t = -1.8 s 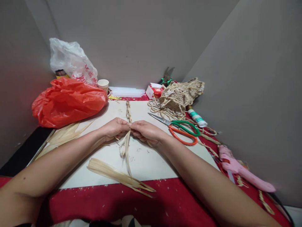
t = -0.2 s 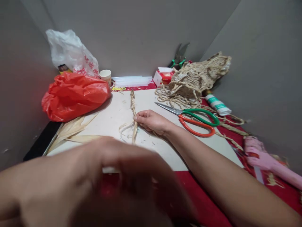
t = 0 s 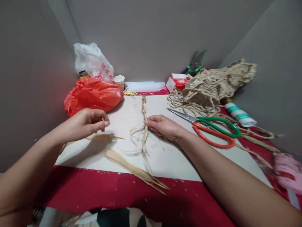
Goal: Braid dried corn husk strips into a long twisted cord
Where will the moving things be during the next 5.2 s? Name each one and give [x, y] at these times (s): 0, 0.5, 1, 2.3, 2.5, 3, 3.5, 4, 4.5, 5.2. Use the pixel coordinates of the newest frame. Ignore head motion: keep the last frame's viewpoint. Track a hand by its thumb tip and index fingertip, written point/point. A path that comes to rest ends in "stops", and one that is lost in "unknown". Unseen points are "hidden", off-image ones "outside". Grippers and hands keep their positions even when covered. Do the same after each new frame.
braided corn husk cord: [144, 116] [141, 115] [142, 115] [146, 109] [146, 110] [145, 107] [144, 108] stops
narrow corn husk strip: hidden [92, 125] [84, 122] [130, 134] [128, 137] [141, 131] [139, 133] [138, 138] [140, 139] [140, 134]
left hand: [110, 128]/[110, 127] [88, 130]/[86, 134] [84, 126]/[85, 129] [143, 125]/[137, 123] [145, 127]/[137, 126] [144, 121]/[140, 122] [145, 122]/[141, 123] [144, 123]/[141, 124] [144, 123]/[141, 125] [107, 71]/[105, 78]

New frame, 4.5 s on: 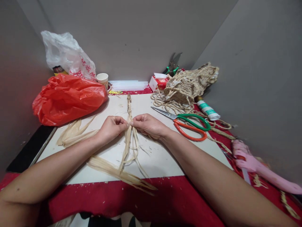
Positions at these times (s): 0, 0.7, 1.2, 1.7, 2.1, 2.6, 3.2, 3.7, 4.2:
narrow corn husk strip: [127, 143] [127, 137] [128, 143] [129, 141] [109, 135] [125, 131] hidden hidden hidden
left hand: [130, 126]/[128, 128] [79, 69]/[76, 77] [94, 117]/[94, 116] [129, 120]/[127, 121] [120, 116]/[118, 115] [130, 125]/[126, 124] [127, 124]/[124, 123] stops
right hand: [128, 124]/[137, 126] [129, 125]/[134, 129] [128, 125]/[134, 129] [127, 124]/[134, 128] [127, 123]/[134, 127] [127, 121]/[133, 126] [127, 118]/[130, 127] [124, 123]/[135, 129] [125, 123]/[133, 127]

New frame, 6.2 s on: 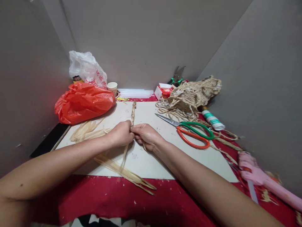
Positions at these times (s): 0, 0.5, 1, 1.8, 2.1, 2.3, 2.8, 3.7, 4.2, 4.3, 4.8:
left hand: [131, 135]/[132, 132] [132, 127]/[131, 125] [134, 130]/[129, 131] [134, 130]/[134, 134] [134, 131]/[134, 135] [134, 131]/[133, 135] [135, 130]/[132, 133] [131, 129]/[131, 135] [133, 144]/[132, 146] [136, 139]/[133, 145] [133, 129]/[135, 134]
right hand: [130, 129]/[134, 134] [131, 128]/[132, 134] [136, 131]/[140, 135] [136, 132]/[138, 138] [138, 130]/[140, 136] [135, 132]/[137, 140] [131, 142]/[136, 149] [133, 127]/[137, 134] stops

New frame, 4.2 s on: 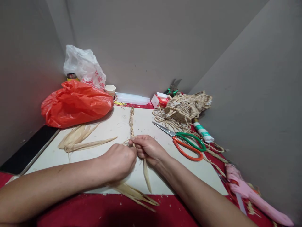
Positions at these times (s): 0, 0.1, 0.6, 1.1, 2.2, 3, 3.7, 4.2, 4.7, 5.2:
left hand: [133, 155]/[131, 157] [138, 151]/[133, 157] [133, 138]/[134, 144] [135, 138]/[134, 144] [137, 140]/[135, 144] [132, 137]/[131, 144] [134, 141]/[130, 146] [133, 139]/[130, 145] [136, 140]/[134, 146] [134, 142]/[132, 146]
right hand: [131, 139]/[133, 144] [132, 138]/[134, 143] [133, 138]/[135, 144] [136, 140]/[137, 147] [140, 132]/[144, 142] [133, 135]/[141, 144] [133, 139]/[136, 143] [132, 144]/[135, 148] [137, 143]/[135, 149] [138, 143]/[139, 151]

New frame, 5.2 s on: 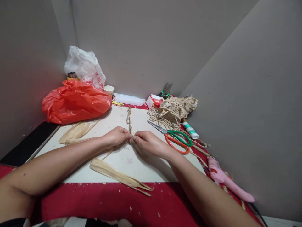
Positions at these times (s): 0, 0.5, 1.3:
right hand: [135, 138]/[136, 145] [132, 134]/[134, 144] [130, 133]/[133, 141]

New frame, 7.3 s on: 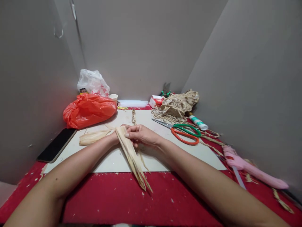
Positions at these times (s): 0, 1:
wide split corn husk: [132, 156] [154, 147]
right hand: [125, 136]/[128, 137] [131, 127]/[134, 126]

